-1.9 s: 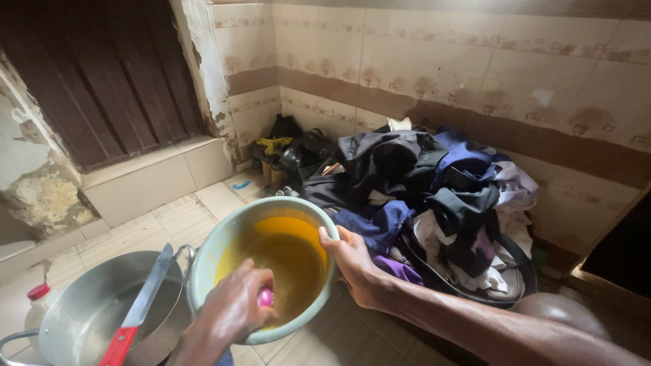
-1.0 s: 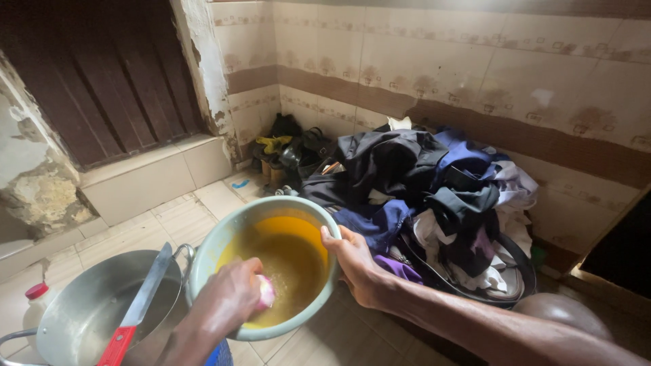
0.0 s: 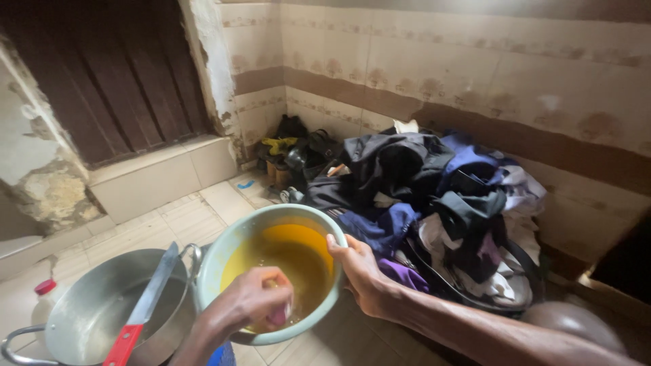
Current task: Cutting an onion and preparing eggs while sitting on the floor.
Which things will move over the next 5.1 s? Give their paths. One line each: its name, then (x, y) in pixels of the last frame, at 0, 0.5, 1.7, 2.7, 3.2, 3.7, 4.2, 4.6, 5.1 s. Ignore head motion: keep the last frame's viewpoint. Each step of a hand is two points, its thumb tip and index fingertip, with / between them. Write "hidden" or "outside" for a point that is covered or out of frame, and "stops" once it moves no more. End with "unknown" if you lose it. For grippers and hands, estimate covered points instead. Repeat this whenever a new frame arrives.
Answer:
peeled red onion: (277, 310) (270, 304) (266, 282) (268, 285) (280, 278) (272, 283) (265, 287) (270, 290) (282, 280)
left hand: (284, 295)/(288, 298) (280, 287)/(273, 293) (272, 282)/(266, 270) (265, 293)/(271, 271) (285, 268)/(290, 273) (265, 280)/(270, 279) (261, 302)/(266, 281) (273, 298)/(265, 274) (285, 266)/(292, 258)
right hand: (330, 240)/(323, 249) (331, 234)/(323, 240) stops

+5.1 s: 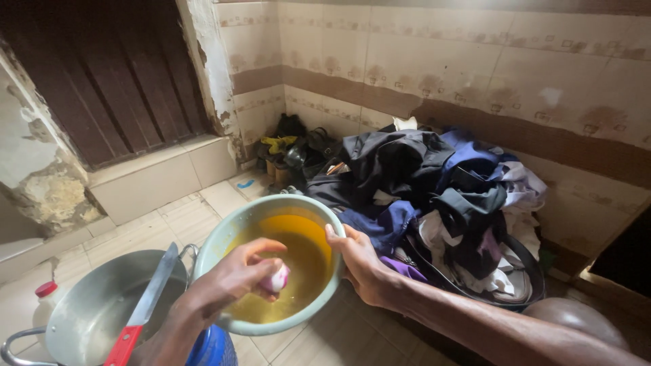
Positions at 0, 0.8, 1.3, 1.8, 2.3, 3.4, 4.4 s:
peeled red onion: (275, 278) (266, 282) (285, 284) (271, 208) (258, 200) (266, 291) hidden
left hand: (277, 263)/(285, 254) (264, 291)/(276, 262) (292, 290)/(284, 283) (264, 191)/(280, 193) (270, 205)/(268, 198) (266, 306)/(264, 279) (268, 301)/(273, 289)

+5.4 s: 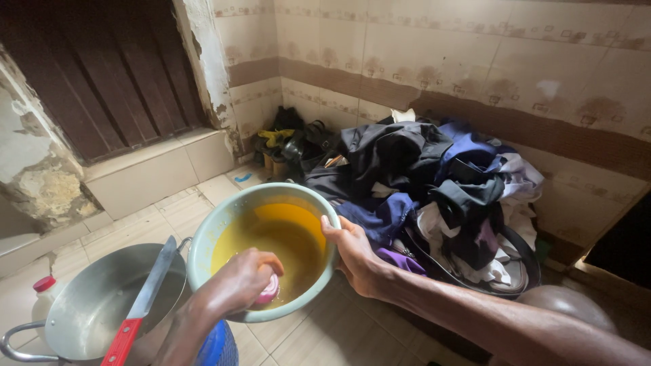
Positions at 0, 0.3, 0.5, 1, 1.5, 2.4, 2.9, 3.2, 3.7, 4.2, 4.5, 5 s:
pale green plastic bowl: (264, 251) (267, 255) (266, 253) (267, 252) (265, 250) (268, 261) (273, 253) (269, 245) (271, 241) (271, 252) (282, 254) (279, 283)
peeled red onion: (267, 289) (262, 284) (259, 280) hidden hidden (262, 232) (267, 231) (270, 254) (276, 238) (257, 243) (263, 234) (254, 244)
left hand: (267, 268)/(275, 275) (279, 294)/(271, 289) (262, 289)/(259, 272) (254, 278)/(256, 264) (272, 274)/(267, 271) (277, 225)/(278, 233) (276, 230)/(266, 223) (277, 260)/(269, 243) (280, 244)/(277, 228) (276, 242)/(262, 234) (257, 223)/(267, 223) (242, 224)/(267, 250)
right hand: (324, 219)/(314, 229) (325, 219)/(316, 228) (324, 219)/(315, 229) (326, 221)/(315, 227) (326, 218)/(316, 226) (323, 226)/(313, 232) (327, 222)/(317, 226) (327, 217)/(318, 221) (329, 213)/(319, 216) (326, 220)/(316, 226) (330, 228)/(323, 234) (321, 253)/(313, 260)

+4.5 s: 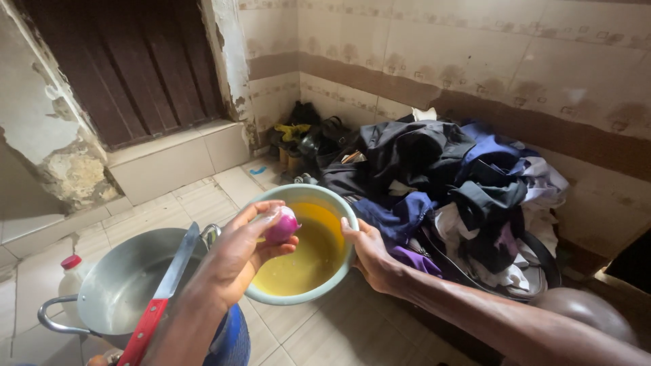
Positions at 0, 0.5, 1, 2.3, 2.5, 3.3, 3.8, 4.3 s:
pale green plastic bowl: (295, 245) (290, 274) (285, 299) (282, 317) (279, 322) stops
peeled red onion: (281, 224) (271, 233) (261, 244) (265, 269) (262, 273) (147, 260) (125, 261) (94, 236)
red-handled knife: (162, 294) (162, 294) (162, 294) (162, 294) (162, 294) (162, 294) (162, 294) (136, 314)
left hand: (276, 213)/(285, 214) (261, 214)/(282, 240) (248, 221)/(270, 242) (280, 273)/(270, 274) (277, 276)/(266, 278) (166, 269)/(161, 261) (64, 275)/(55, 277) (133, 309)/(102, 289)
right hand: (342, 221)/(334, 227) (333, 245)/(324, 252) (323, 278)/(314, 283) (311, 314)/(309, 315) (311, 333)/(317, 330) (157, 238)/(144, 258) (101, 251)/(124, 255) (64, 223)/(88, 225)

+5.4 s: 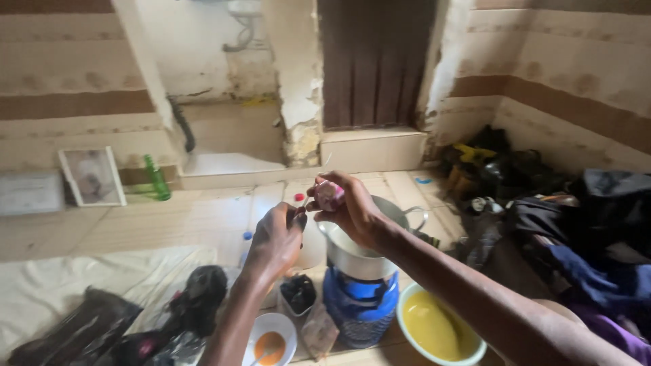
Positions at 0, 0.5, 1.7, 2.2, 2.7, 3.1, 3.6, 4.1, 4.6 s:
peeled red onion: (328, 195) (190, 273) outside outside outside outside outside outside outside
red-handled knife: (305, 201) (178, 229) outside outside outside outside outside outside outside
left hand: (304, 213)/(300, 220) (167, 251)/(156, 259) outside outside outside outside outside outside outside
right hand: (324, 176)/(315, 189) (189, 254)/(190, 266) outside (142, 365)/outside (153, 364)/outside (156, 350)/outside (154, 358)/outside (160, 365)/outside (179, 363)/outside

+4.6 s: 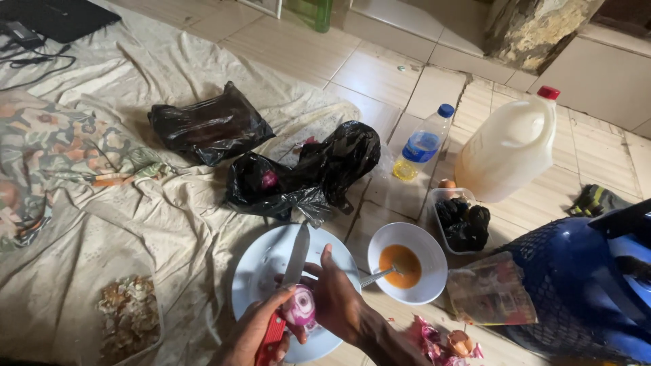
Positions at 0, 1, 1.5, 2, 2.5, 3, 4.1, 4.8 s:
peeled red onion: (298, 306) (306, 284) (295, 286) (298, 277) (294, 275) (295, 278) (292, 277) (284, 282)
red-handled knife: (287, 290) (280, 268) (283, 269) (291, 272) (284, 272) (285, 275) (294, 256) (287, 256)
left hand: (287, 285)/(301, 306) (294, 277)/(290, 283) (288, 295)/(275, 278) (299, 323)/(287, 286) (285, 298)/(270, 285) (287, 299)/(266, 276) (296, 305)/(282, 281) (287, 307)/(268, 274)
right hand: (331, 245)/(291, 263) (303, 262)/(291, 278) (312, 253)/(285, 271) (316, 237)/(283, 262) (315, 241)/(279, 255) (317, 231)/(281, 268) (275, 268)/(283, 270) (268, 268)/(280, 272)

